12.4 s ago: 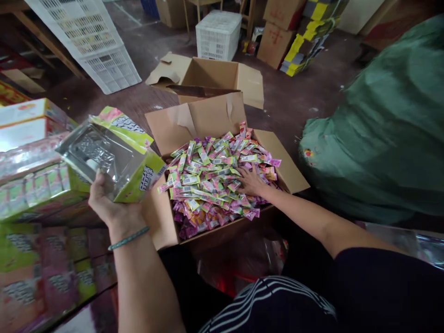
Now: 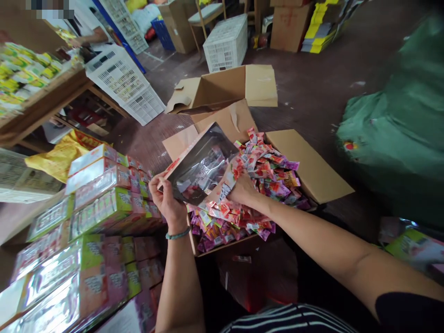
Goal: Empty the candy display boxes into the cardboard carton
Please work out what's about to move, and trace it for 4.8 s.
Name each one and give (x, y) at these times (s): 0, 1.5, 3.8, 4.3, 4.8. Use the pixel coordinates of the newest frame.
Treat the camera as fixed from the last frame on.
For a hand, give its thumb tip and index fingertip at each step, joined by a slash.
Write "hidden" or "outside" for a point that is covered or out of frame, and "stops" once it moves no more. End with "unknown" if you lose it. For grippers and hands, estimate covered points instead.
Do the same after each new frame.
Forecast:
peach-pink candy display box with clear tray: (205, 169) (168, 173) (133, 194) (133, 197) (134, 202)
single pink-red candy sachet: (241, 259) (241, 259) hidden hidden (276, 290)
left hand: (165, 177)/(166, 179) (131, 196)/(136, 202) (90, 253)/(88, 236) unknown

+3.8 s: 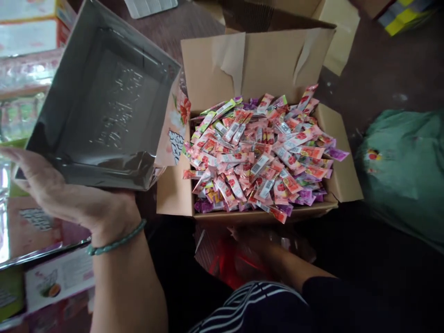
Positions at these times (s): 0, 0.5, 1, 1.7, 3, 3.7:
peach-pink candy display box with clear tray: (108, 102) (110, 105) (114, 109) (111, 114) (104, 124) (98, 123)

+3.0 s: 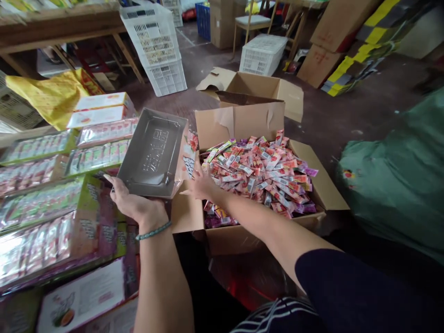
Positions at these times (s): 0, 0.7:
right hand: (184, 189)/(186, 174) (215, 193)/(213, 177)

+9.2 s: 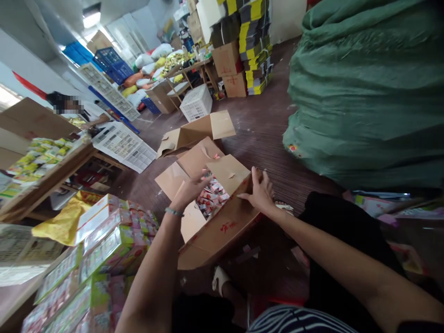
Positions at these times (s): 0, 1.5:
right hand: (240, 195)/(255, 168) (231, 203)/(235, 190)

